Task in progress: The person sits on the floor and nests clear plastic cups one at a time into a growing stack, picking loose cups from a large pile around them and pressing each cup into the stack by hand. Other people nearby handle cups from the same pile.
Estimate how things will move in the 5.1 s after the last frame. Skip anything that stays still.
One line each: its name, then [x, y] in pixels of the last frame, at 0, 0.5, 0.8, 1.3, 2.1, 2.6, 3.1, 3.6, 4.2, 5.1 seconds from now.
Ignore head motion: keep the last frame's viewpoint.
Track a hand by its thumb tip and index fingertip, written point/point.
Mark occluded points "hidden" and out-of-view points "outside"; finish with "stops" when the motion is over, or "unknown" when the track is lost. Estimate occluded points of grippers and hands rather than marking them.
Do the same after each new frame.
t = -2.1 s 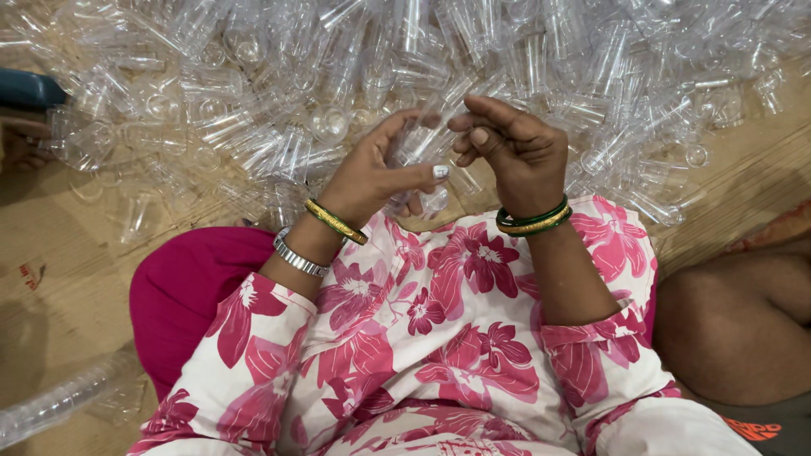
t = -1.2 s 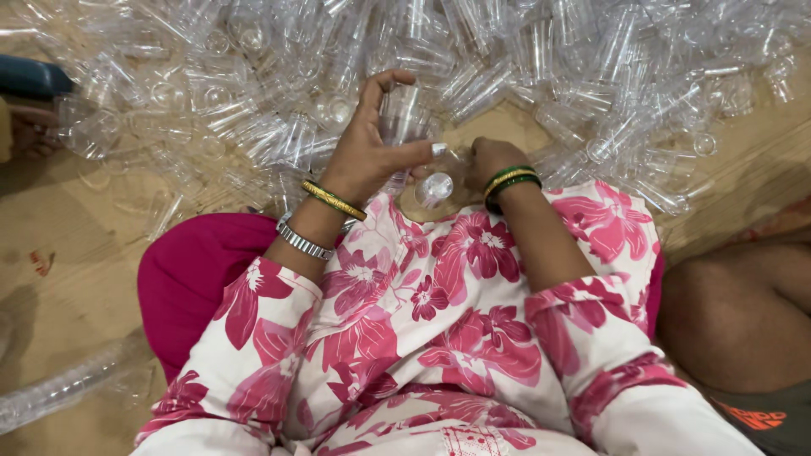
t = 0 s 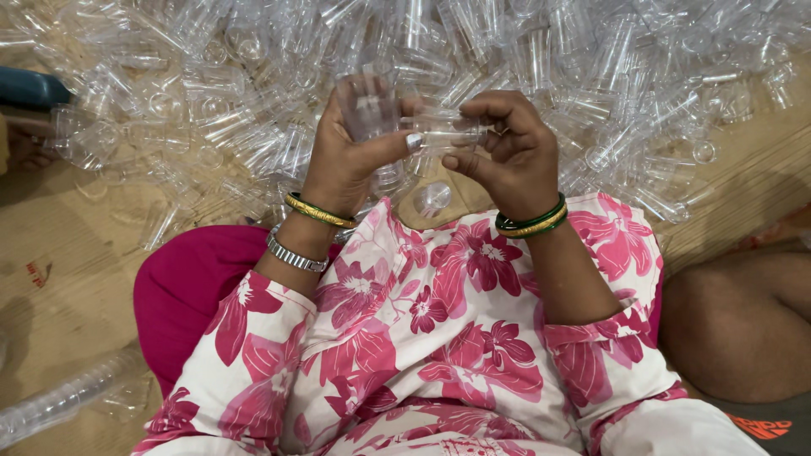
tall stack of clear plastic cups: [374, 124] [386, 132] [417, 148] [371, 99] [386, 116] [384, 119] [404, 142] [401, 136] [416, 154] [364, 96]
clear plastic cup: hidden hidden hidden [419, 151] [449, 128] [472, 108] [471, 110] [474, 115] [435, 137] hidden
left hand: [410, 137]/[385, 84] [420, 149]/[399, 92] [431, 181]/[416, 120] [405, 122]/[367, 80] [420, 137]/[399, 94] [418, 139]/[390, 91] [424, 167]/[398, 116] [423, 164]/[401, 115] [428, 175]/[407, 130] [391, 122]/[358, 96]
right hand: [449, 159]/[465, 109] [434, 172]/[454, 115] [444, 135]/[459, 95] [433, 165]/[420, 137] [460, 115]/[472, 105] [484, 101]/[497, 87] [500, 102]/[513, 80] [487, 109]/[502, 87] [464, 118]/[460, 105] [409, 142]/[399, 134]

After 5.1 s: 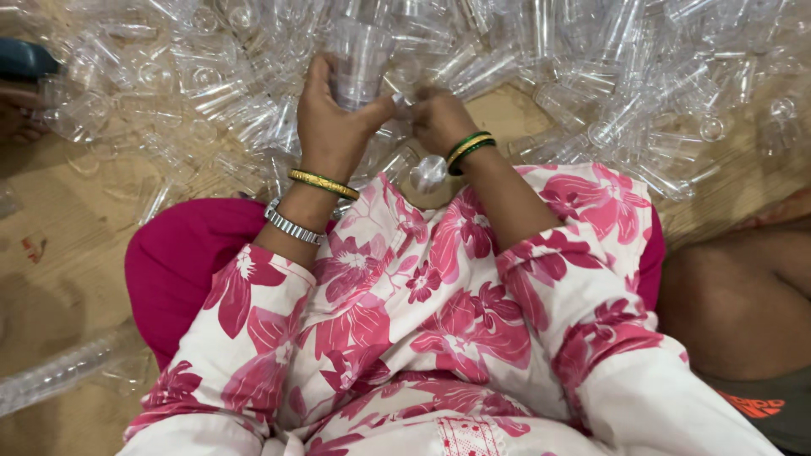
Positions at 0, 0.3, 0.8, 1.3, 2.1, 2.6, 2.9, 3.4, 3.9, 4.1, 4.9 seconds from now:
tall stack of clear plastic cups: [359, 70] [355, 63] [362, 78] [359, 77] [369, 65] [393, 70] [391, 64] [363, 71] [370, 57] [422, 106] [364, 63]
clear plastic cup: hidden [423, 60] [420, 90] [421, 80] hidden hidden hidden hidden hidden hidden hidden
clear plastic cup: hidden hidden hidden hidden hidden hidden [451, 75] [439, 87] [452, 76] [472, 63] hidden
left hand: [387, 97]/[353, 69] [388, 85]/[360, 55] [398, 95]/[377, 61] [384, 84]/[391, 66] [402, 106]/[367, 59] [420, 116]/[387, 73] [419, 114]/[389, 68] [393, 88]/[386, 80] [413, 107]/[372, 48] [425, 145]/[405, 92] [404, 90]/[376, 71]
right hand: [406, 121]/[396, 112] [445, 87]/[445, 51] [423, 114]/[441, 28] [441, 108]/[444, 92] [478, 57]/[511, 7] [444, 103]/[451, 97] [453, 101]/[461, 93] [468, 67]/[471, 56] [477, 60]/[487, 37] [507, 47]/[512, 24] [461, 127]/[463, 84]

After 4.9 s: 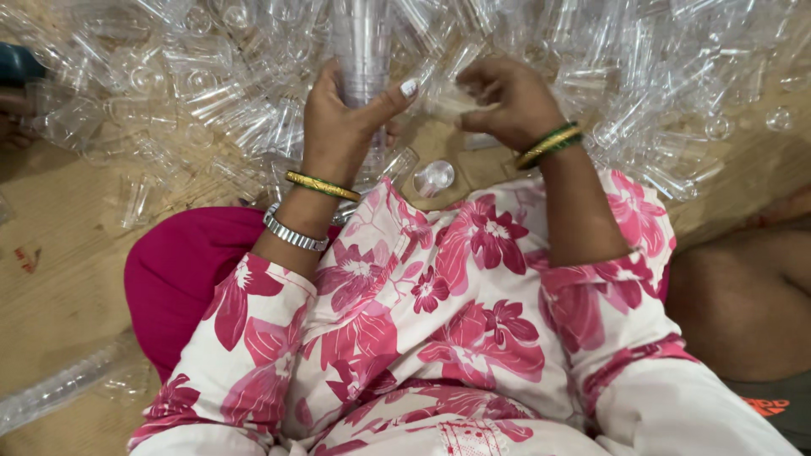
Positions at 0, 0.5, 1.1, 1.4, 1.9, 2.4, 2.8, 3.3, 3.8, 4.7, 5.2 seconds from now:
tall stack of clear plastic cups: [362, 63] [358, 63] [360, 51] [426, 87] [338, 48] [344, 41] [340, 40] [343, 38] [422, 82] [362, 35] [353, 28]
clear plastic cup: [450, 95] [441, 87] [445, 87] [502, 33] hidden hidden hidden hidden hidden hidden hidden
clear plastic cup: hidden hidden hidden hidden [390, 124] [434, 57] [418, 68] [420, 67] [520, 2] hidden hidden
clear plastic cup: hidden hidden hidden hidden hidden hidden hidden hidden hidden [425, 97] [416, 121]
left hand: [403, 91]/[375, 71] [393, 86]/[382, 80] [405, 106]/[378, 53] [422, 137]/[394, 85] [384, 75]/[350, 53] [384, 75]/[369, 57] [391, 88]/[356, 50] [390, 88]/[362, 45] [425, 131]/[393, 87] [395, 87]/[364, 63] [386, 89]/[357, 65]
right hand: [461, 126]/[462, 82] [448, 129]/[453, 33] [466, 113]/[475, 39] [506, 53]/outside [403, 133]/[401, 126] [470, 59]/[467, 57] [456, 85]/[451, 74] [452, 95]/[448, 80] [551, 11]/[531, 6] [456, 76]/[462, 51] [426, 147]/[406, 108]

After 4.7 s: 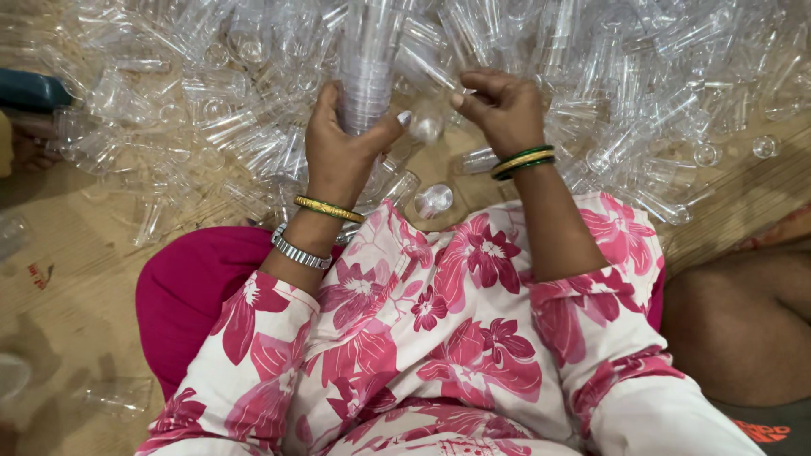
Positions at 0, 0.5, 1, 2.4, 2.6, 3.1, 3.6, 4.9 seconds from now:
tall stack of clear plastic cups: [367, 70] [360, 63] [364, 68] [361, 79] [359, 79] [366, 86] [438, 123] [394, 101]
clear plastic cup: [426, 125] [418, 147] [432, 121] hidden hidden hidden hidden hidden
clear plastic cup: hidden hidden hidden [443, 119] [436, 125] [441, 140] [585, 68] hidden
left hand: [398, 116]/[369, 94] [390, 118]/[362, 96] [399, 115]/[388, 82] [394, 107]/[387, 90] [398, 120]/[390, 96] [401, 135]/[394, 110] [439, 185]/[431, 136] [329, 94]/[417, 114]
right hand: [456, 105]/[462, 82] [427, 170]/[409, 133] [425, 150]/[436, 86] [470, 129]/[459, 111] [452, 148]/[454, 112] [442, 165]/[455, 121] [578, 98]/[657, 41] [436, 179]/[421, 144]

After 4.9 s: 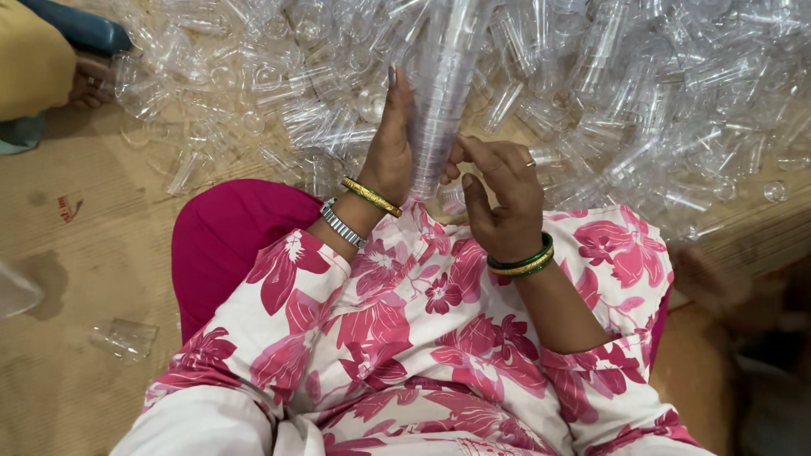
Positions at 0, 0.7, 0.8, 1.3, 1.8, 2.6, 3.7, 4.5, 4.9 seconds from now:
tall stack of clear plastic cups: [441, 95] [461, 110] [463, 112] [477, 114] [483, 114] [459, 253] [70, 318] [81, 281] [81, 281]
clear plastic cup: hidden hidden hidden hidden hidden hidden [504, 109] [534, 109] [511, 118]
left hand: [383, 78]/[458, 112] [413, 93]/[465, 118] [418, 98]/[458, 96] [432, 114]/[458, 139] [457, 154]/[452, 121] [415, 245]/[411, 127] [51, 238]/[100, 221] [106, 263]/[139, 261] [199, 202]/[165, 180]
right hand: [470, 174]/[464, 136] [482, 177]/[470, 150] [481, 175]/[480, 139] [494, 168]/[498, 125] [499, 162]/[536, 102] [467, 177]/[472, 159] [539, 107]/[551, 86] [565, 109]/[572, 92] [539, 113]/[551, 98]

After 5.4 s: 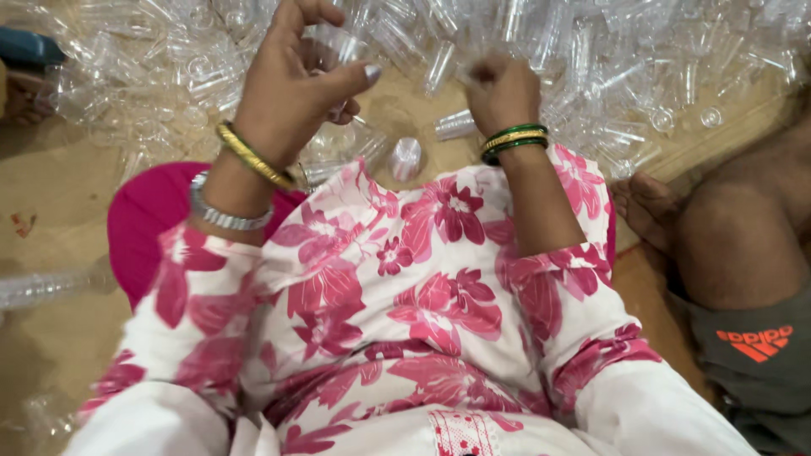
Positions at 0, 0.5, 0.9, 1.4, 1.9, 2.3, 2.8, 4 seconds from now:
clear plastic cup: [332, 53] [343, 103] [347, 109] [349, 99] [345, 91] [344, 92] [370, 98] [351, 84]
clear plastic cup: hidden hidden [473, 129] [461, 84] [417, 89] [419, 85] hidden hidden
left hand: [361, 78]/[334, 25] [372, 117]/[344, 93] [376, 128]/[353, 100] [382, 106]/[356, 84] [376, 99]/[356, 65] [384, 109]/[357, 62] [402, 118]/[375, 71] [390, 106]/[350, 53]
right hand: [470, 88]/[473, 77] [451, 147]/[480, 119] [457, 147]/[466, 122] [473, 94]/[494, 56] [441, 119]/[448, 97] [453, 102]/[453, 87] [439, 114]/[438, 110] [447, 100]/[442, 89]

